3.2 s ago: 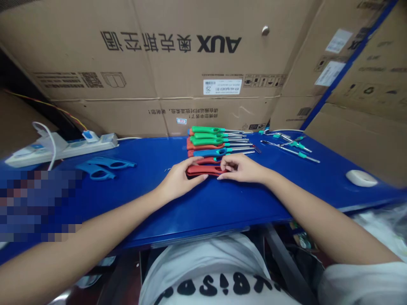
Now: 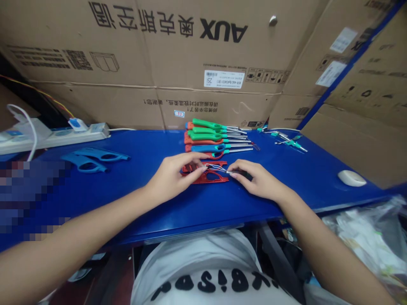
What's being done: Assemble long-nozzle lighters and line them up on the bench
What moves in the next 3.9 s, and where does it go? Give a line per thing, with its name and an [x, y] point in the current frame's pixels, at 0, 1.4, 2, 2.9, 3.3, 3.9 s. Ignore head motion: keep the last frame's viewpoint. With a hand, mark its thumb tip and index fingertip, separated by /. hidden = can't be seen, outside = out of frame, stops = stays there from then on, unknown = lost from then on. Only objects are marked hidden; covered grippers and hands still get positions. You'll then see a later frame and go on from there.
left hand: [205, 168]/[209, 159] [199, 175]/[202, 176] stops
right hand: [232, 174]/[228, 174] [232, 180]/[228, 181] stops

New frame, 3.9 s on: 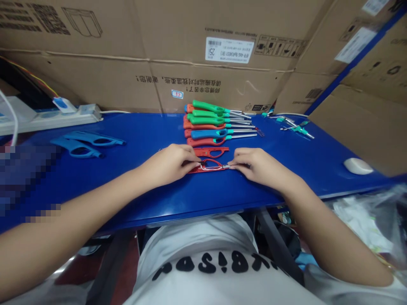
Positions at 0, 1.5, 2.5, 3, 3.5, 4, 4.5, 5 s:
red lighter shell half: [205, 167] [206, 175] [208, 174] [211, 172] stops
metal nozzle tube with green collar and wires: [229, 167] [243, 166] [247, 165] [259, 160] stops
left hand: [199, 163]/[202, 166] [204, 183]/[217, 172] [205, 180]/[210, 175] stops
right hand: [232, 165]/[229, 170] [224, 176]/[225, 173] [225, 172]/[225, 174] [226, 173]/[222, 175] [226, 177]/[222, 176] stops

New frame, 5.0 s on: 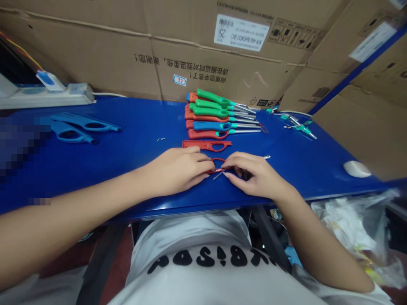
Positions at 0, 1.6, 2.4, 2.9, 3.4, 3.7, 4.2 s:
red lighter shell half: [212, 166] [209, 161] [210, 162] [210, 163] [204, 163] stops
metal nozzle tube with green collar and wires: [264, 158] [249, 161] stops
small green plastic trigger: hidden hidden [275, 129] [246, 150] [217, 160] [219, 161] [216, 163]
left hand: [208, 175]/[212, 170] [200, 164]/[203, 164] [200, 166]/[205, 166] [210, 172]/[206, 169] [204, 168]/[208, 166] [207, 168]/[210, 163] [207, 169]/[211, 163]
right hand: [228, 175]/[221, 172] [280, 125]/[284, 123] [270, 136]/[273, 132] [246, 153]/[250, 150] [226, 160]/[222, 164] [231, 160]/[226, 166] [224, 164]/[225, 167]

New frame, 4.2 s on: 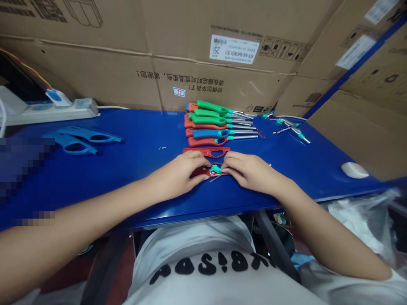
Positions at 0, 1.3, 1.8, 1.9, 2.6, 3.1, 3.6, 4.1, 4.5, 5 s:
red lighter shell half: [203, 171] [203, 173] [210, 172] [211, 173] [212, 170] [211, 169] [211, 168] [210, 169] [204, 171] [204, 171]
small silver igniter: hidden hidden hidden hidden hidden hidden hidden [288, 117] [216, 156] [213, 161]
metal nozzle tube with green collar and wires: [298, 133] [298, 133] [298, 133] [298, 133] hidden hidden [293, 144] [298, 145] stops
left hand: [208, 175]/[211, 170] [208, 177]/[209, 171] [208, 177]/[215, 169] [208, 177]/[212, 171] [206, 173]/[208, 174] [205, 173]/[208, 173] [204, 172]/[208, 172] [205, 172]/[210, 170] [217, 161]/[216, 143] [213, 159]/[216, 157]
right hand: [223, 170]/[224, 173] [227, 172]/[221, 175] [227, 175]/[218, 173] [226, 175]/[217, 172] [280, 124]/[283, 120] [272, 129]/[275, 127] [284, 125]/[287, 126] [282, 113]/[289, 118] [219, 157]/[220, 150] [212, 167]/[216, 165]

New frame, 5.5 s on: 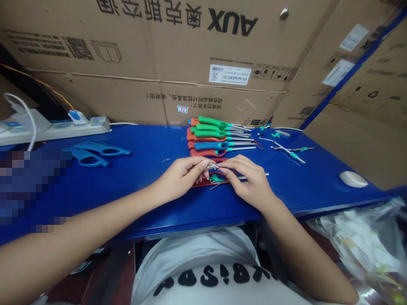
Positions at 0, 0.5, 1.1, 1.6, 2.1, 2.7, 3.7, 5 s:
small silver igniter: [212, 167] [213, 170] [205, 164] [207, 172] [207, 175] stops
left hand: [211, 162]/[212, 172] [212, 165]/[210, 180] [206, 160]/[204, 168] [214, 176]/[206, 172] [218, 180]/[211, 175] [219, 180]/[212, 175] [217, 180]/[212, 178] [218, 180]/[217, 178]
right hand: [223, 171]/[217, 170] [222, 171]/[218, 173] [216, 192]/[213, 190] [220, 178]/[217, 180] [222, 177]/[217, 179] [224, 176]/[219, 178] [224, 176]/[219, 179] [222, 172]/[221, 178]

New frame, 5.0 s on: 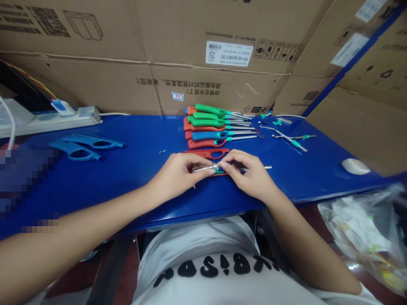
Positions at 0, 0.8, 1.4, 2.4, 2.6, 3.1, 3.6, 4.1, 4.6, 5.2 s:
metal nozzle tube with green collar and wires: [266, 168] [266, 168] [266, 168] [268, 168] [269, 167] [265, 167] [264, 166] [265, 166] [253, 166] [263, 162]
small silver igniter: [207, 168] [209, 168] [207, 166] [201, 172] [201, 172] [210, 173] [211, 176] [212, 175] [209, 175] hidden
left hand: [217, 171]/[216, 169] [217, 172]/[213, 169] [217, 170]/[213, 166] [206, 179]/[204, 173] [209, 182]/[204, 172] [208, 177]/[208, 174] [211, 178]/[210, 177] [211, 178]/[208, 178] [209, 178]/[212, 174] [213, 179]/[225, 175]
right hand: [221, 163]/[221, 169] [218, 164]/[217, 169] [218, 160]/[218, 165] [227, 161]/[229, 168] [226, 162]/[228, 168] [218, 166]/[223, 169] [216, 169]/[223, 170] [216, 170]/[223, 170] [235, 166]/[234, 166] [237, 175]/[233, 175]

